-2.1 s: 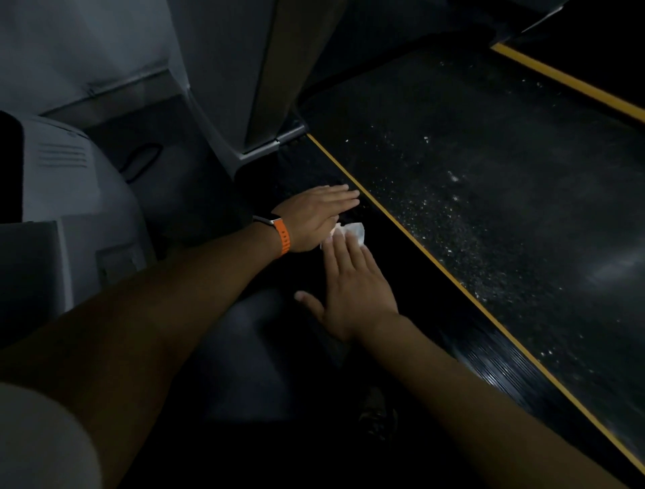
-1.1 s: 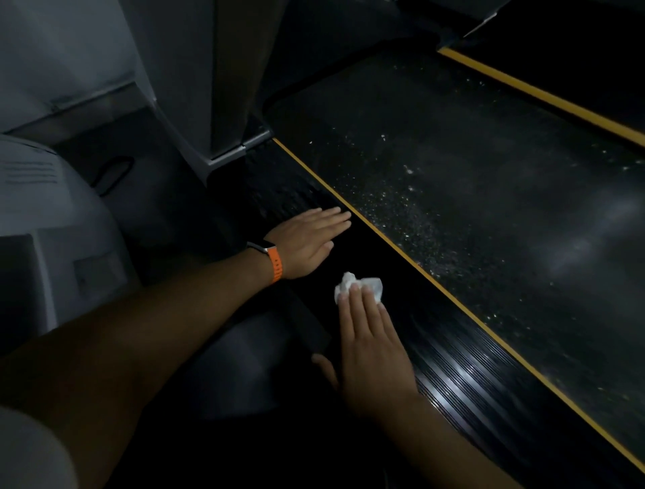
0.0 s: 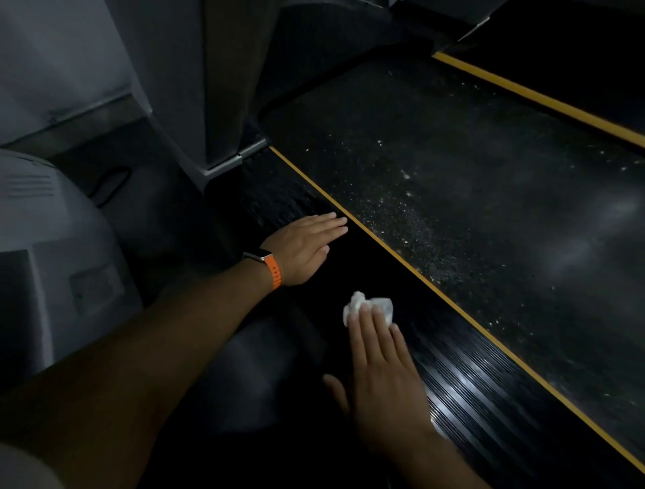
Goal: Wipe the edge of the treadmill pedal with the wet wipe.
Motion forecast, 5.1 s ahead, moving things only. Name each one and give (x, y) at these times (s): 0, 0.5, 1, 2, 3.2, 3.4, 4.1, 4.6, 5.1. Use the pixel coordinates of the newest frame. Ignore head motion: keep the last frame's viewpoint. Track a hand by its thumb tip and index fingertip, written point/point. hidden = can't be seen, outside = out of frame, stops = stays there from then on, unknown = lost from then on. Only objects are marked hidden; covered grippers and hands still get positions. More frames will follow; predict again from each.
white wet wipe: (368, 310) (374, 313) (378, 297) (371, 261) (413, 279) (455, 317) (380, 293) (385, 315) (389, 332)
left hand: (324, 246)/(342, 226) (325, 246)/(342, 226) (325, 247)/(342, 226) (325, 246)/(342, 226) (353, 274)/(372, 247) stops
right hand: (330, 375)/(358, 316) (337, 377)/(365, 321) (340, 355)/(369, 306) (334, 306)/(364, 262) (372, 322)/(402, 275) (403, 365)/(438, 315) (329, 350)/(368, 291) (334, 380)/(371, 320) (344, 402)/(378, 337)

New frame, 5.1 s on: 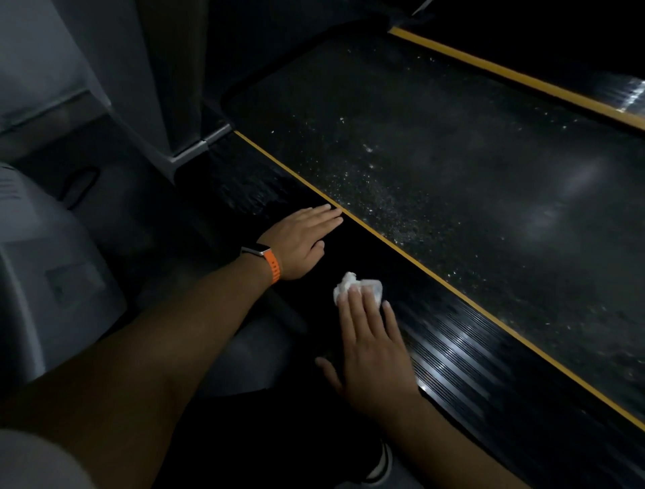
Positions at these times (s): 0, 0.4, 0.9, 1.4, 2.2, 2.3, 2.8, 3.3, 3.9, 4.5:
white wet wipe: (358, 291) (378, 307) (370, 286) (364, 272) (415, 295) (398, 280) (415, 282) (464, 303) (436, 307) (440, 326)
left hand: (320, 242)/(338, 217) (323, 240)/(338, 215) (343, 257)/(355, 229) (341, 255)/(355, 229) (340, 255)/(354, 230) (340, 256)/(354, 230) (341, 256)/(355, 230) (345, 257)/(357, 229) (369, 275)/(381, 247) (367, 274)/(380, 247)
right hand: (321, 357)/(348, 297) (352, 382)/(371, 318) (339, 348)/(364, 300) (329, 328)/(356, 277) (373, 349)/(400, 306) (356, 328)/(385, 288) (372, 325)/(399, 285) (418, 346)/(445, 309) (392, 357)/(420, 318) (393, 376)/(423, 337)

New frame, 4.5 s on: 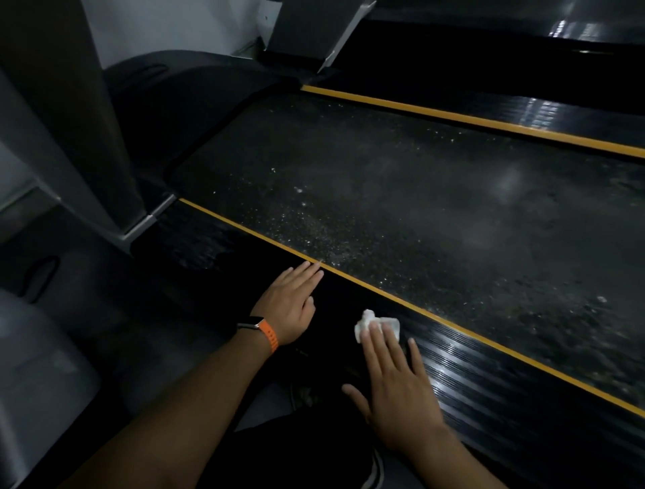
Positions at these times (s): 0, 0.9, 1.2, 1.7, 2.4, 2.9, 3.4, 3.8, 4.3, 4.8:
white wet wipe: (377, 328) (345, 338) (396, 366) (403, 351) (376, 317) (390, 315) (455, 335) (396, 321) (381, 329) (375, 346)
left hand: (310, 298)/(320, 272) (311, 298)/(319, 273) (312, 298)/(319, 271) (332, 309)/(340, 280) (331, 310)/(340, 282) (332, 310)/(340, 282) (338, 311)/(343, 281) (353, 321)/(362, 291) stops
right hand: (344, 380)/(368, 340) (325, 400)/(340, 344) (372, 435)/(389, 375) (374, 408)/(395, 358) (347, 362)/(367, 323) (358, 361)/(380, 326) (419, 382)/(443, 338) (367, 371)/(383, 319) (346, 384)/(366, 328) (343, 407)/(362, 350)

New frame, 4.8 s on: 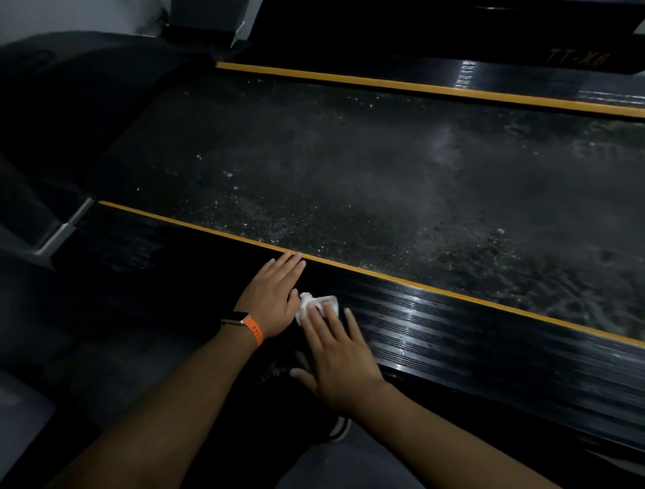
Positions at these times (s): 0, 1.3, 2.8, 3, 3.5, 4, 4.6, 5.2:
white wet wipe: (317, 309) (344, 319) (362, 286) (359, 278) (378, 292) (396, 307) (374, 319) (358, 332)
left hand: (294, 290)/(300, 262) (295, 289)/(301, 262) (297, 290)/(301, 262) (306, 294)/(307, 265) (344, 308)/(349, 276) stops
right hand: (294, 368)/(308, 315) (329, 376)/(340, 325) (337, 333)/(355, 293) (337, 323)/(352, 278) (348, 341)/(369, 300) (364, 357)/(388, 316) (349, 376)/(368, 326) (340, 393)/(350, 338)

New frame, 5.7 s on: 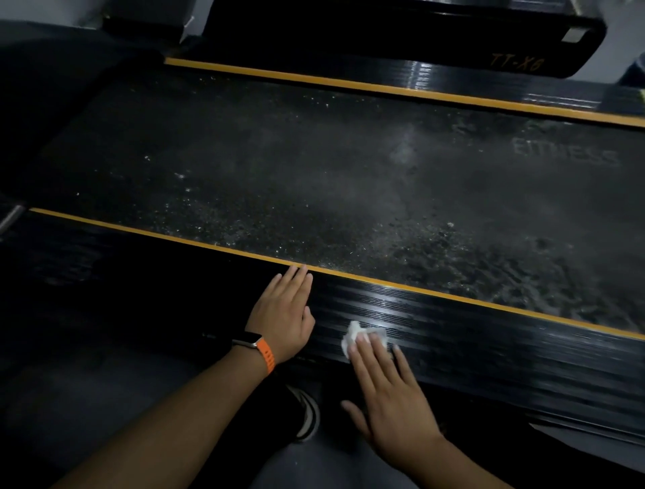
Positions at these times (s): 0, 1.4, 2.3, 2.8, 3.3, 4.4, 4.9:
white wet wipe: (364, 340) (385, 305) (365, 285) (398, 297) (410, 311) (401, 337) (426, 358)
left hand: (306, 307)/(307, 278) (312, 308)/(315, 276) (313, 313)/(318, 283) (318, 313)/(318, 284) (329, 315)/(330, 284) stops
right hand: (348, 399)/(360, 347) (363, 354)/(377, 310) (341, 328)/(355, 284) (363, 338)/(385, 300) (374, 356)/(397, 317) (378, 392)/(394, 344) (412, 417)/(420, 366)

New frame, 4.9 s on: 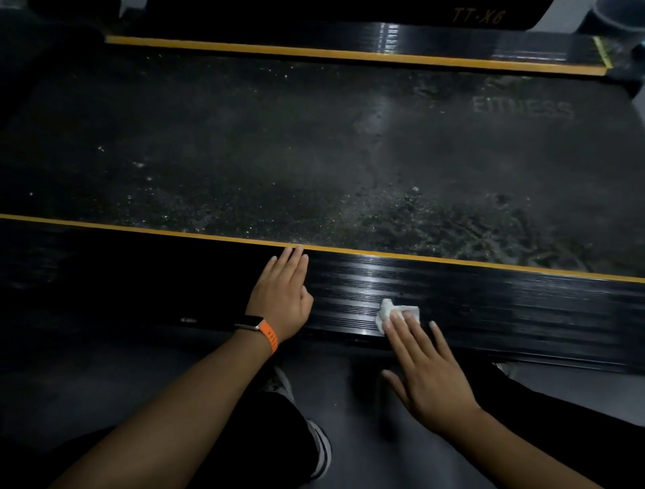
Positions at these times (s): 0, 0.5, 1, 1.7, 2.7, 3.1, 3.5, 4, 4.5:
white wet wipe: (397, 317) (391, 302) (382, 287) (410, 275) (423, 277) (382, 286) (422, 297) (430, 308) (456, 324)
left hand: (303, 287)/(301, 258) (318, 288)/(313, 258) (318, 288)/(313, 258) (319, 287)/(314, 257) (338, 290)/(333, 259) stops
right hand: (387, 370)/(392, 324) (374, 352)/(384, 308) (363, 333)/(375, 291) (384, 317)/(400, 278) (398, 320)/(414, 281) (357, 333)/(373, 291) (389, 341)/(411, 302) (401, 357)/(420, 314) (434, 373)/(448, 328)

